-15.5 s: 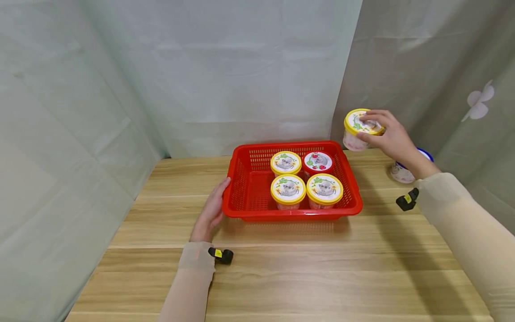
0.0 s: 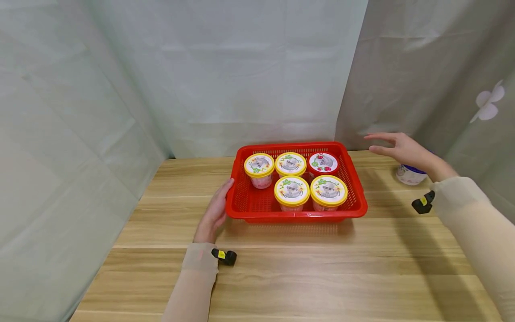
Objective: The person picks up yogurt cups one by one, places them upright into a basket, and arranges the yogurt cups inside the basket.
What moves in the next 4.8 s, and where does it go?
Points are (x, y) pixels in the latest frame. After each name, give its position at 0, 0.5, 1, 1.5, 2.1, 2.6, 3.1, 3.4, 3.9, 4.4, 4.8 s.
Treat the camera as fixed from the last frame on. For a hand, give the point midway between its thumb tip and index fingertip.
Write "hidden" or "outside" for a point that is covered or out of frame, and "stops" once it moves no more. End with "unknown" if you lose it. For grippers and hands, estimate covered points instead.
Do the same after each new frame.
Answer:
right hand: (359, 145) (374, 147) (388, 150) (402, 154) (408, 158) (411, 161) (407, 163) (406, 163) (406, 163) (406, 161) (405, 157)

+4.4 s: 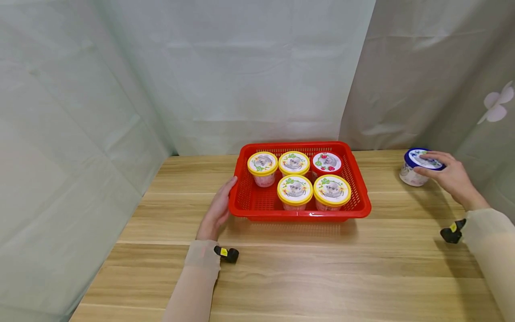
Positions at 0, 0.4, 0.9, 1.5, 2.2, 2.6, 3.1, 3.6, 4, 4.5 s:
blue-lidded yogurt cup: (421, 166) (419, 162) (413, 155) (408, 150) (400, 142) (394, 139) (386, 137) (378, 136) (371, 136) (356, 135)
right hand: (411, 162) (410, 158) (403, 151) (398, 146) (390, 139) (385, 136) (377, 136) (369, 136) (362, 135) (347, 134)

